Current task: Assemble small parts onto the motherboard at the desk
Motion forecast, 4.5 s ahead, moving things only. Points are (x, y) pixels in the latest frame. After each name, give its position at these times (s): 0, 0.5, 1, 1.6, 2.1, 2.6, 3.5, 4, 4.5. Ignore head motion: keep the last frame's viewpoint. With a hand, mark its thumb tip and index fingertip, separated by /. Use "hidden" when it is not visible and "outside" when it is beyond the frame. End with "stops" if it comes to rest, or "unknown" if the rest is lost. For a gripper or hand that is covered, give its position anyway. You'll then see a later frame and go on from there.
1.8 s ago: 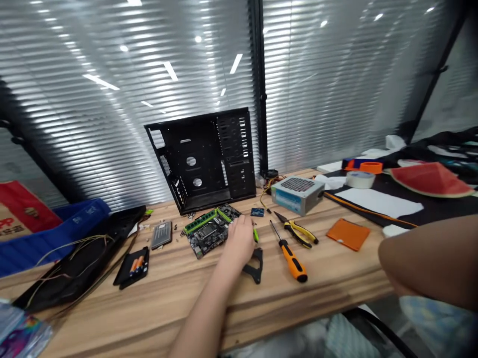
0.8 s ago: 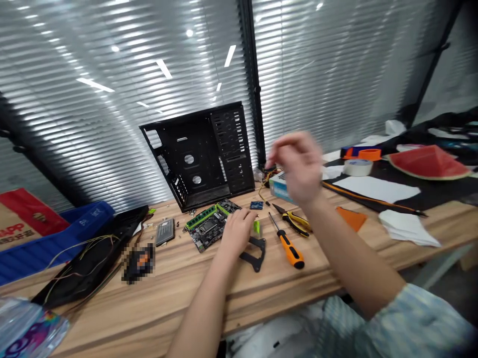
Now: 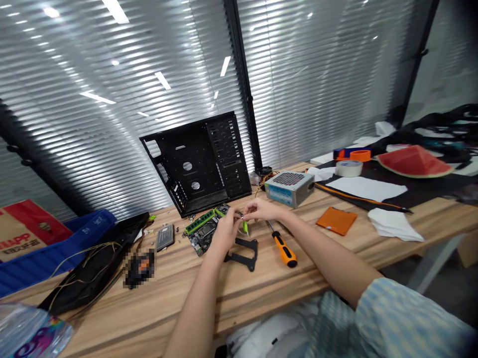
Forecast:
black mounting bracket with long screws and green clip: (243, 252) (241, 249) (241, 248) (243, 247) (249, 255) (247, 250) (245, 238) (246, 226) (247, 231)
left hand: (242, 219)/(243, 212) (231, 209)/(234, 226) (231, 212)/(235, 227) (235, 219)/(235, 224) (244, 222)/(245, 226) (243, 222)/(244, 221) (246, 208)/(241, 191) (244, 187)/(241, 190) (239, 184)/(237, 188)
right hand: (242, 220)/(245, 220) (242, 213)/(243, 215) (242, 212)/(244, 214) (245, 214)/(247, 215) (247, 217)/(248, 217) (244, 221)/(237, 221) (239, 206)/(240, 208) (243, 197)/(242, 193) (242, 199)/(238, 194)

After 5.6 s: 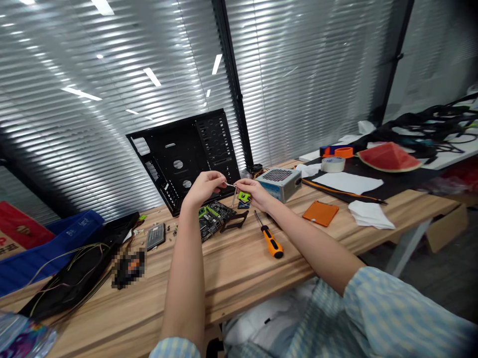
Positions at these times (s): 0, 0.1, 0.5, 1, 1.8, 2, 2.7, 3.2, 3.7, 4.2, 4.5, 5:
black mounting bracket with long screws and green clip: (235, 219) (236, 218) (239, 220) (233, 213) stops
right hand: (236, 185)/(236, 185) (237, 185)/(237, 184) (237, 188)/(237, 188) (237, 186)/(238, 186) (236, 186)/(237, 186) (235, 188)/(236, 186) (234, 190)/(236, 186) (234, 191)/(235, 186) (233, 193)/(234, 189) (233, 193)/(234, 188) (233, 195)/(233, 186) (233, 190)/(236, 189)

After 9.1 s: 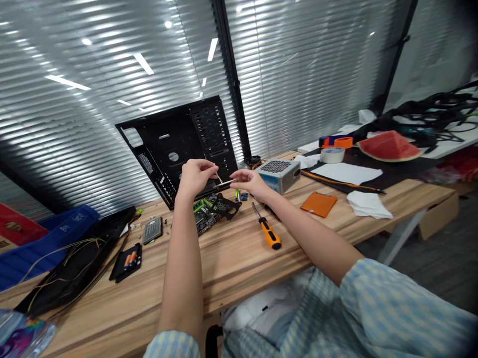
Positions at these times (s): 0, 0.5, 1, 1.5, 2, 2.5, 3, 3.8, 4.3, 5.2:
right hand: (230, 188)/(231, 178) (229, 182)/(231, 181) (227, 186)/(227, 182) (227, 183)/(226, 181) (229, 179)/(232, 180) (230, 177)/(233, 179) (230, 179)/(234, 180) stops

